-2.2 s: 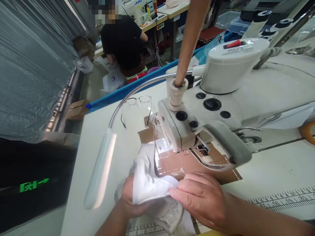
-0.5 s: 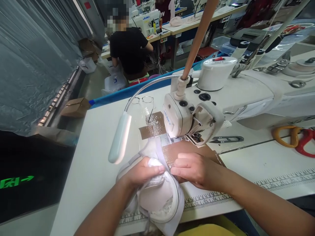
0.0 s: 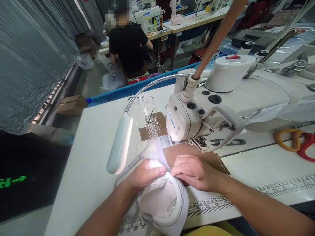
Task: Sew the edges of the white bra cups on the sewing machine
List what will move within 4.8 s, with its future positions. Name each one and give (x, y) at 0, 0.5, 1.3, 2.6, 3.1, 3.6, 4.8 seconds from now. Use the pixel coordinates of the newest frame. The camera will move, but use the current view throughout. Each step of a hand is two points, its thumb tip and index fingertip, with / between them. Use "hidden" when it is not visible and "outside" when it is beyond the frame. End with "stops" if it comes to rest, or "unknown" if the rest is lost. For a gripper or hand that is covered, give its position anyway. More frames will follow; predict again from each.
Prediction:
white lace bra: (159, 191) (160, 193) (160, 194) (160, 194) (161, 194) (167, 198) (170, 193)
left hand: (166, 169)/(156, 177) (166, 173)/(159, 181) (167, 172)/(160, 181) (166, 172)/(160, 181) (167, 171)/(158, 181) (160, 175)/(172, 170) (153, 167)/(146, 175)

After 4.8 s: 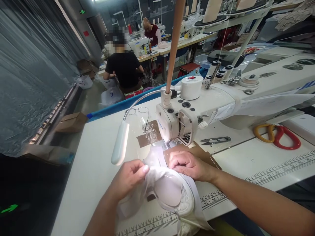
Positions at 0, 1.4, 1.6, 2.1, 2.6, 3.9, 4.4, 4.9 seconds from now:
white lace bra: (166, 188) (167, 191) (167, 190) (166, 190) (166, 190) (171, 201) (191, 193) (194, 189)
left hand: (151, 167)/(146, 176) (166, 174)/(167, 168) (166, 174)/(167, 168) (166, 174)/(166, 176) (152, 166)/(152, 158) (142, 166)/(141, 174) (148, 182)/(141, 187) (160, 180)/(155, 186)
right hand: (173, 169)/(173, 174) (172, 166)/(168, 170) (171, 167)/(168, 170) (172, 172)/(170, 178) (173, 169)/(169, 174) (201, 198)/(192, 183) (224, 169)/(216, 164) (172, 180)/(168, 180)

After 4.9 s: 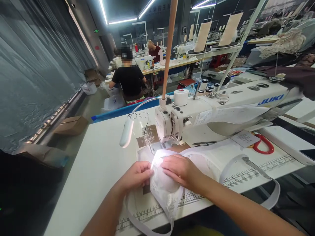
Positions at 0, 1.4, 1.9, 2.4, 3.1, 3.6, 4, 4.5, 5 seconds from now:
white lace bra: (183, 178) (186, 177) (187, 175) (187, 173) (173, 176) stops
left hand: (156, 171)/(151, 177) (158, 168)/(157, 177) (157, 167)/(156, 175) (158, 167)/(158, 177) (157, 167)/(163, 175) stops
right hand: (165, 170)/(163, 171) (204, 179)/(202, 189) unknown

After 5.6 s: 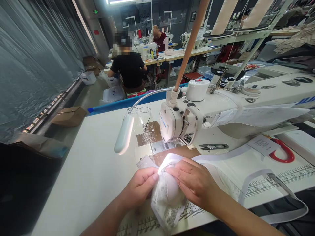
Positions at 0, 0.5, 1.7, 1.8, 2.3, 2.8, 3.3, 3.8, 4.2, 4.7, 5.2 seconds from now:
white lace bra: (177, 187) (177, 188) (192, 177) (193, 175) (193, 176) (194, 175) (192, 175) (192, 174) (192, 174) (181, 209) (180, 213)
left hand: (159, 174)/(165, 183) (159, 174)/(166, 182) (163, 182)/(166, 192) (162, 183)/(164, 192) (164, 184)/(166, 195) (163, 186)/(169, 187) (162, 188)/(168, 178) (162, 188)/(168, 177) (157, 178)/(162, 177) (154, 184)/(158, 192) (158, 180)/(157, 186)
right hand: (179, 174)/(167, 172) (177, 174)/(166, 171) (171, 181)/(168, 186) (171, 181)/(169, 188) (173, 182)/(168, 185) (173, 182)/(168, 185) (171, 179)/(168, 184) (171, 181)/(171, 187) (171, 180)/(169, 181) (163, 177)/(165, 188) (165, 170)/(169, 180)

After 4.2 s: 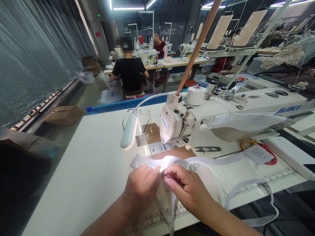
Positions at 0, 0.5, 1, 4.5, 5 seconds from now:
white lace bra: (190, 172) (179, 204) (178, 208) (168, 205) (166, 195)
left hand: (156, 176)/(161, 175) (154, 181)/(157, 189) (157, 177)/(156, 184) (157, 186)/(155, 188) (156, 191)/(161, 185)
right hand: (169, 177)/(168, 178) (163, 174)/(164, 185) (164, 168)/(167, 178) (207, 187)/(202, 191) (183, 193)/(176, 194)

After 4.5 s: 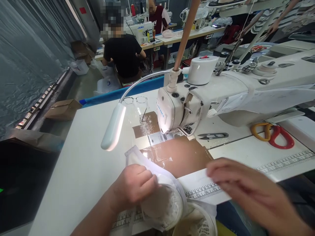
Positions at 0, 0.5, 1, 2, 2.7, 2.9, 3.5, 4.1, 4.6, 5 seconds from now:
white lace bra: (168, 200) (166, 191) (166, 191) (162, 207) (164, 197) (164, 198) (165, 199) (165, 198) (166, 192) (173, 190)
left hand: (156, 181)/(154, 182) (154, 187)/(160, 181) (155, 188)/(160, 181) (159, 179)/(159, 187) (158, 174)/(162, 173) (159, 174)/(161, 176) (159, 174)/(160, 179) (160, 172)/(159, 178) (158, 165)/(157, 171) (154, 158)/(152, 167)
right hand: (212, 184)/(206, 188) (185, 189)/(176, 190) (185, 190)/(175, 190) (174, 176)/(171, 183) (167, 170)/(164, 176) (167, 171)/(163, 177) (168, 172)/(162, 179) (167, 172)/(164, 177) (165, 163)/(161, 168) (166, 169)/(160, 159)

